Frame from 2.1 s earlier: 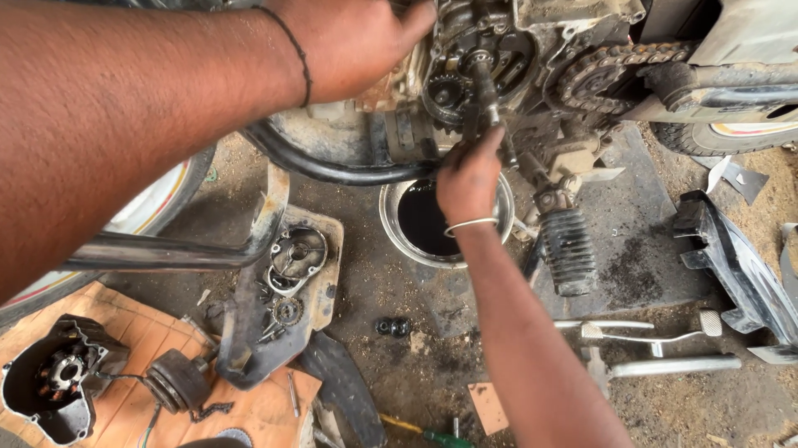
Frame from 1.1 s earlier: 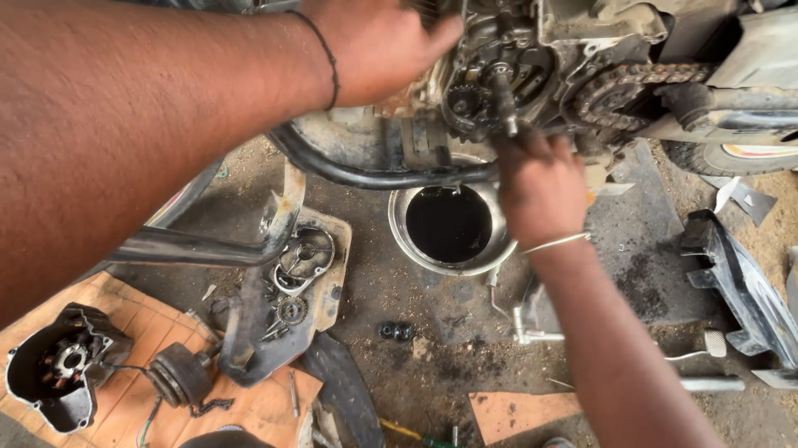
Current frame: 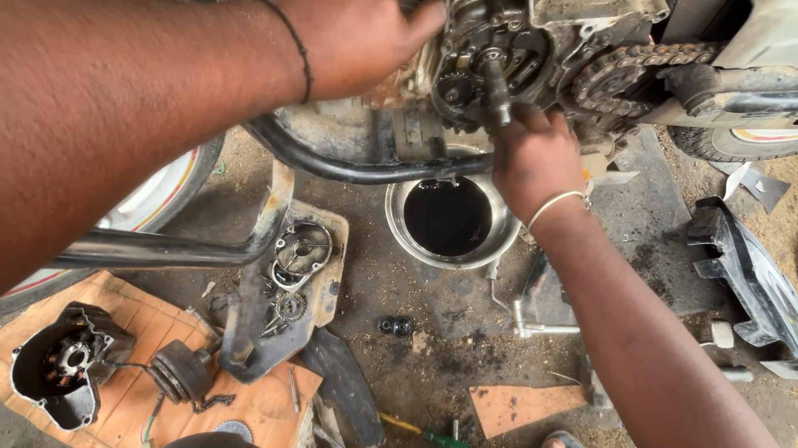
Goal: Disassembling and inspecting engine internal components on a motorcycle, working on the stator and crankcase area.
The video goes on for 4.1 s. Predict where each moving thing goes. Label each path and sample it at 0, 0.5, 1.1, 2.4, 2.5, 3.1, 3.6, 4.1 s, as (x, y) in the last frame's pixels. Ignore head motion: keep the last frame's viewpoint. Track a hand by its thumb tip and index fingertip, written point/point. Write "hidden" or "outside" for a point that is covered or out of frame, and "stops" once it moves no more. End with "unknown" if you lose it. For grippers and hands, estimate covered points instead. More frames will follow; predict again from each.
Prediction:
yellow-handled utility knife: (583, 178) (585, 172) hidden (592, 148) (593, 147) (593, 149) hidden hidden
left hand: (388, 22)/outside (373, 38)/(427, 7) (373, 40)/(429, 8) (366, 43)/(412, 12) (366, 45)/(412, 10) (368, 40)/(415, 9) (371, 43)/(397, 24) (380, 42)/(424, 19)
right hand: (500, 140)/(497, 127) (501, 139)/(497, 128) (515, 138)/(503, 118) (507, 132)/(511, 136) (507, 131)/(512, 136) (506, 127)/(515, 135) (512, 141)/(503, 117) (519, 137)/(515, 126)

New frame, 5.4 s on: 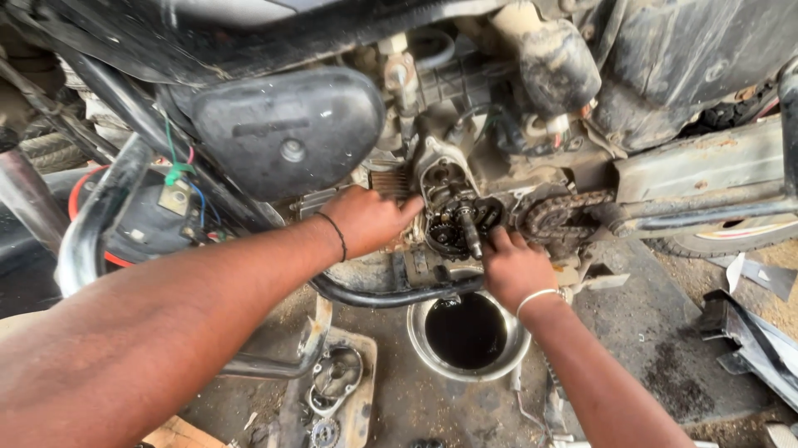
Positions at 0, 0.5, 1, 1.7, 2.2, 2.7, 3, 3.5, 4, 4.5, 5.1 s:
right hand: (493, 264)/(492, 255) (494, 268)/(491, 261) (490, 267)/(489, 260) (489, 266)/(487, 261) (485, 263)/(485, 257) (482, 259)/(483, 255) (480, 254)/(486, 246) (477, 267)/(484, 263) (485, 269)/(488, 255) (483, 257)/(487, 245) (483, 260)/(478, 241)

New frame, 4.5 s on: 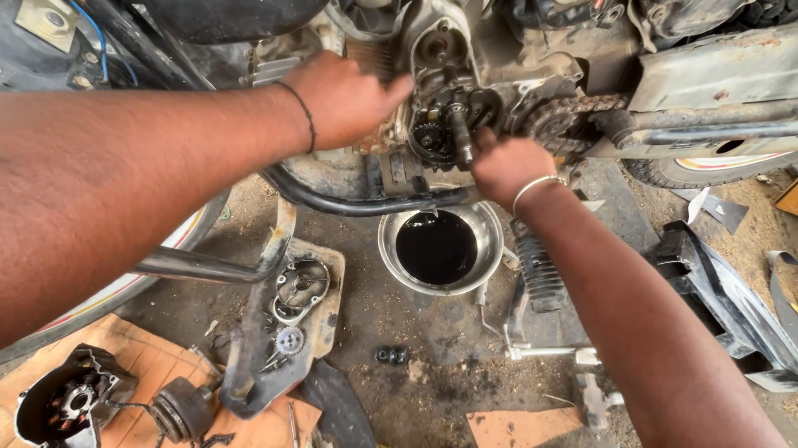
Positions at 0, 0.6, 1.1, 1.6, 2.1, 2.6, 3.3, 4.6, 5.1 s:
yellow-handled utility knife: hidden hidden (549, 170) (511, 191) (476, 210) (446, 227) (436, 209) (451, 191) (453, 169)
left hand: (368, 103)/(394, 82) (366, 106)/(393, 83) (368, 107)/(391, 82) (368, 108)/(396, 77) (374, 100)/(411, 72) (383, 101)/(403, 81) (371, 103)/(397, 79) (337, 95)/(327, 97) unknown
right hand: (485, 173)/(490, 160) (484, 177)/(480, 154) (475, 164)/(469, 138) (463, 182)/(476, 171) (460, 174)/(466, 182) (453, 163)/(445, 174) (435, 202)/(428, 197) (455, 174)/(454, 162) (445, 180)/(459, 166)

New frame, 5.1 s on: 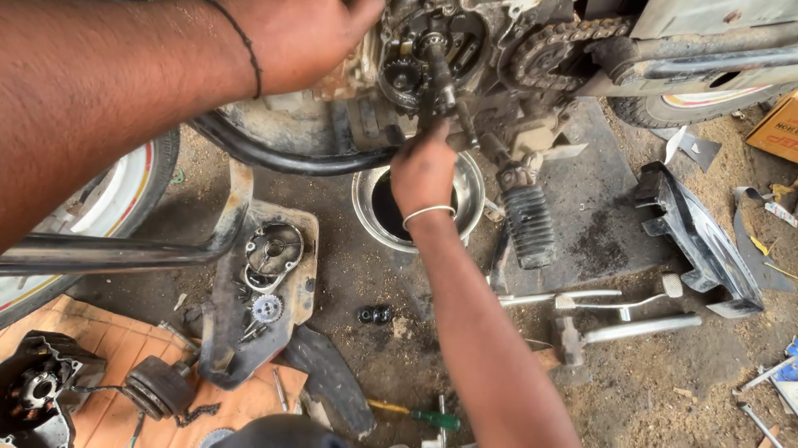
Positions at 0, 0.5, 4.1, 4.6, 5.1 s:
yellow-handled utility knife: (424, 128) (435, 137) (421, 113) (421, 110) (392, 139)
right hand: (416, 141)/(431, 126) (438, 141)/(443, 128) (412, 128)/(422, 125) (412, 127)/(418, 128) (413, 106)/(408, 105)

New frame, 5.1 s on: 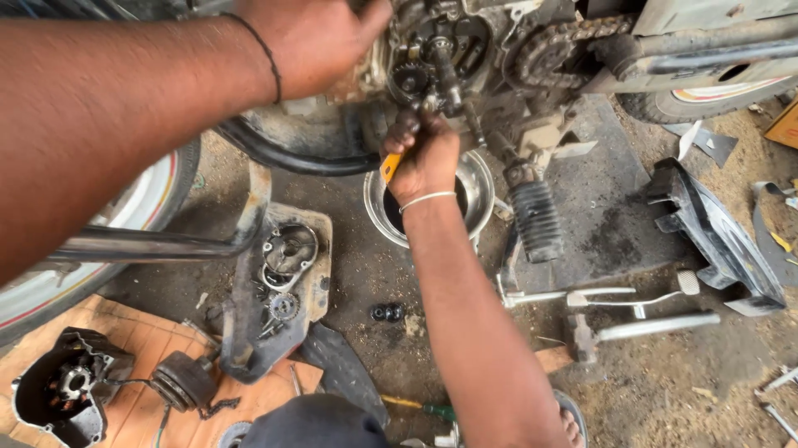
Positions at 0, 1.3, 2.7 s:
yellow-handled utility knife: (404, 143) (452, 117) (431, 152)
right hand: (425, 110)/(419, 109) (429, 101)/(445, 98) (413, 156)/(427, 157)

